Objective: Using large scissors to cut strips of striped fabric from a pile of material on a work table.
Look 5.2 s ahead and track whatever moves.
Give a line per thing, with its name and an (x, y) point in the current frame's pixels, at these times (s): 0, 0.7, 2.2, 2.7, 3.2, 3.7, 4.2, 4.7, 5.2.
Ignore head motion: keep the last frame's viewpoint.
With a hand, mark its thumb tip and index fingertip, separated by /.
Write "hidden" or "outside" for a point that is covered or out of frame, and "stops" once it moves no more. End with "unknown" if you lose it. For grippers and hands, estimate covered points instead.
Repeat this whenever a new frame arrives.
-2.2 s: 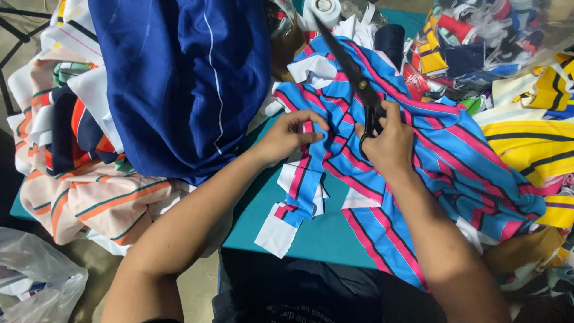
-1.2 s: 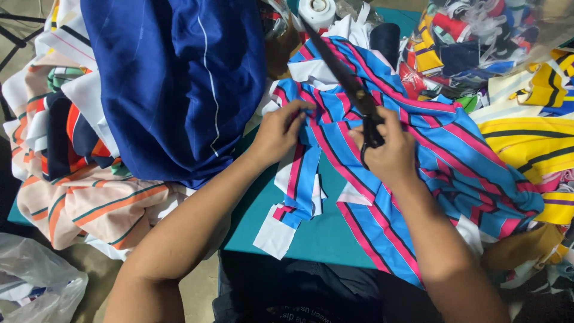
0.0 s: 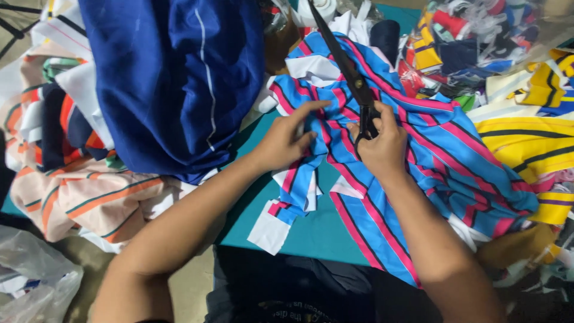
large black scissors: (359, 84) (361, 85) (354, 89) (352, 88) (359, 84) (395, 71) (366, 21) (346, 105) (357, 156)
left hand: (313, 135)/(328, 103) (332, 106)/(346, 91) (317, 133)/(326, 129) (312, 114)/(306, 98) (319, 142)/(337, 108) (316, 125)/(334, 133) (299, 129)/(325, 130) (320, 134)/(335, 132) (317, 114)/(332, 110)
right hand: (355, 127)/(370, 106) (359, 126)/(369, 107) (354, 131)/(368, 108) (352, 130)/(362, 107) (358, 127)/(373, 105) (362, 123)/(380, 106) (355, 76)/(374, 28) (340, 181)/(343, 134) (380, 199)/(345, 172)

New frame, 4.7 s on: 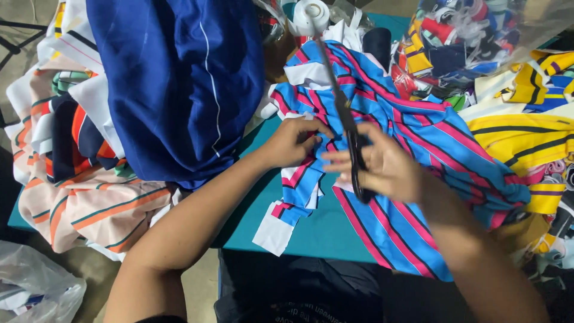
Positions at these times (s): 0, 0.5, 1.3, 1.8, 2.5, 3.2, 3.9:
large black scissors: (345, 108) (357, 156) (339, 143) (353, 178) (355, 188) (336, 167) (332, 165)
left hand: (320, 136)/(334, 134) (316, 118)/(330, 113) (308, 114)/(323, 101) (310, 120)/(324, 107) (315, 119)/(319, 89) (321, 135)/(315, 79) (319, 120)/(307, 78)
right hand: (341, 180)/(343, 135) (381, 196)/(346, 172) (384, 178)/(335, 155) (392, 229)/(342, 198) (403, 237)/(349, 206) (351, 220)/(326, 190) (333, 215)/(320, 188)

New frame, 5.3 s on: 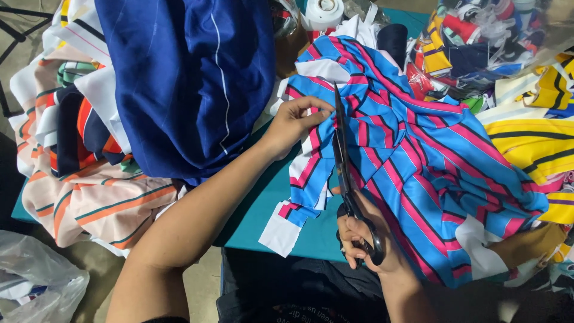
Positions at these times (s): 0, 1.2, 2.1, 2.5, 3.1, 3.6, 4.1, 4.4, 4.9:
left hand: (328, 113)/(334, 110) (329, 121)/(329, 86) (333, 134)/(331, 81) (336, 136)/(328, 79) (338, 140)/(329, 79) (340, 144)/(332, 82) (339, 141)/(329, 80) (340, 144)/(330, 80) (343, 149)/(335, 81)

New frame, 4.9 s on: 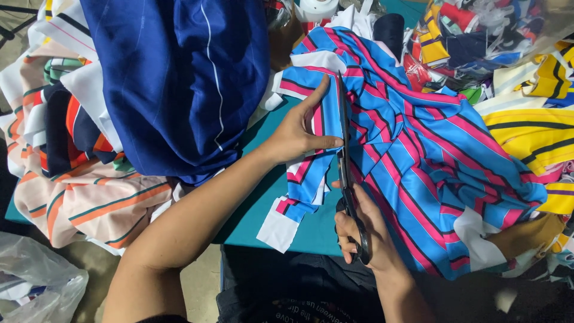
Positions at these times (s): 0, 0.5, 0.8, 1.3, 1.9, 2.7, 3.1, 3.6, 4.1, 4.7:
large black scissors: (344, 163) (344, 163) (345, 163) (345, 181) (417, 110) (332, 28) (382, 29) (366, 49) (347, 74) (339, 101)
left hand: (338, 144)/(328, 75) (339, 145)/(330, 75) (341, 148)/(332, 77) (306, 93)/(313, 75) (327, 117)/(338, 108) (339, 134)/(343, 131) (339, 127)/(343, 131) (339, 132)/(344, 135) (297, 110)/(323, 91) (296, 108)/(307, 74)
right hand: (336, 215)/(330, 187) (329, 213)/(331, 182) (331, 212)/(332, 183) (340, 243)/(338, 198) (392, 166)/(420, 129) (329, 97)/(349, 32) (368, 97)/(386, 48) (351, 100)/(373, 62) (345, 121)/(359, 84) (363, 136)/(358, 103)

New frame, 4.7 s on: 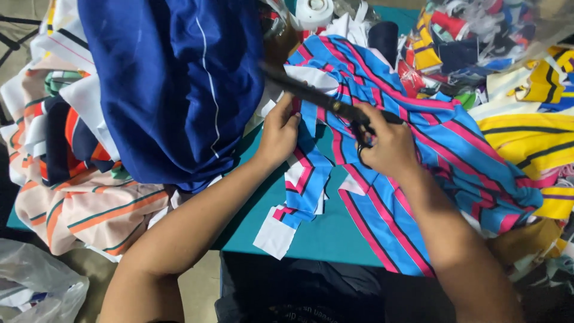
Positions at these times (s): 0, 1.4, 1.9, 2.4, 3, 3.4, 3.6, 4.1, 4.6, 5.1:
large black scissors: (337, 107) (340, 45) (374, 23) (421, 14) (352, 85) (352, 97) (371, 83) (347, 82) (400, 62) (364, 86)
blue and pink striped fabric: (408, 156) (398, 157) (397, 154) (402, 157) (411, 157) (409, 163) (412, 159) (413, 157) (423, 157) (418, 159)
left hand: (294, 114)/(305, 80) (316, 157)/(331, 152) (319, 126)/(310, 93) (307, 106)/(294, 111) (305, 109)/(305, 106) (289, 101)/(294, 97) (292, 104)/(294, 100) (310, 115)/(315, 94) (304, 95)/(299, 113) (304, 119)/(305, 95)
right hand: (362, 141)/(356, 108) (329, 96)/(354, 57) (364, 75)/(388, 35) (389, 72)/(420, 31) (350, 127)/(361, 94) (357, 139)/(361, 104) (363, 123)/(380, 89) (351, 123)/(367, 91) (380, 106)/(406, 76) (356, 122)/(372, 96)

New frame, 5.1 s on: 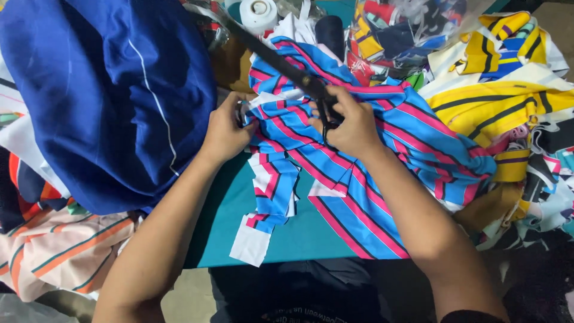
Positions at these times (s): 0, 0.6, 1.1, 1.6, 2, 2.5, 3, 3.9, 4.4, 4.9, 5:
large black scissors: (307, 82) (310, 72) (316, 67) (319, 67) (321, 64) (322, 64) (320, 63) (322, 63) (311, 86) (283, 96) (282, 85)
blue and pink striped fabric: (372, 144) (371, 144) (373, 145) (374, 143) (374, 142) (374, 142) (374, 143) (373, 143) (369, 144) (362, 148) (360, 149)
left hand: (259, 122)/(255, 99) (270, 125)/(244, 125) (265, 108)/(249, 109) (267, 128)/(253, 98) (255, 119)/(243, 83) (262, 110)/(255, 113) (265, 118)/(262, 96) (273, 126)/(285, 119) (268, 119)/(276, 116) (262, 124)/(267, 119) (260, 118)/(264, 113)
right hand: (307, 118)/(316, 91) (312, 114)/(322, 89) (314, 112)/(326, 87) (316, 110)/(326, 86) (317, 109)/(328, 84) (318, 108)/(329, 83) (316, 108)/(328, 83) (318, 108)/(330, 83) (301, 126)/(312, 101) (291, 146)/(293, 106) (285, 145)/(291, 104)

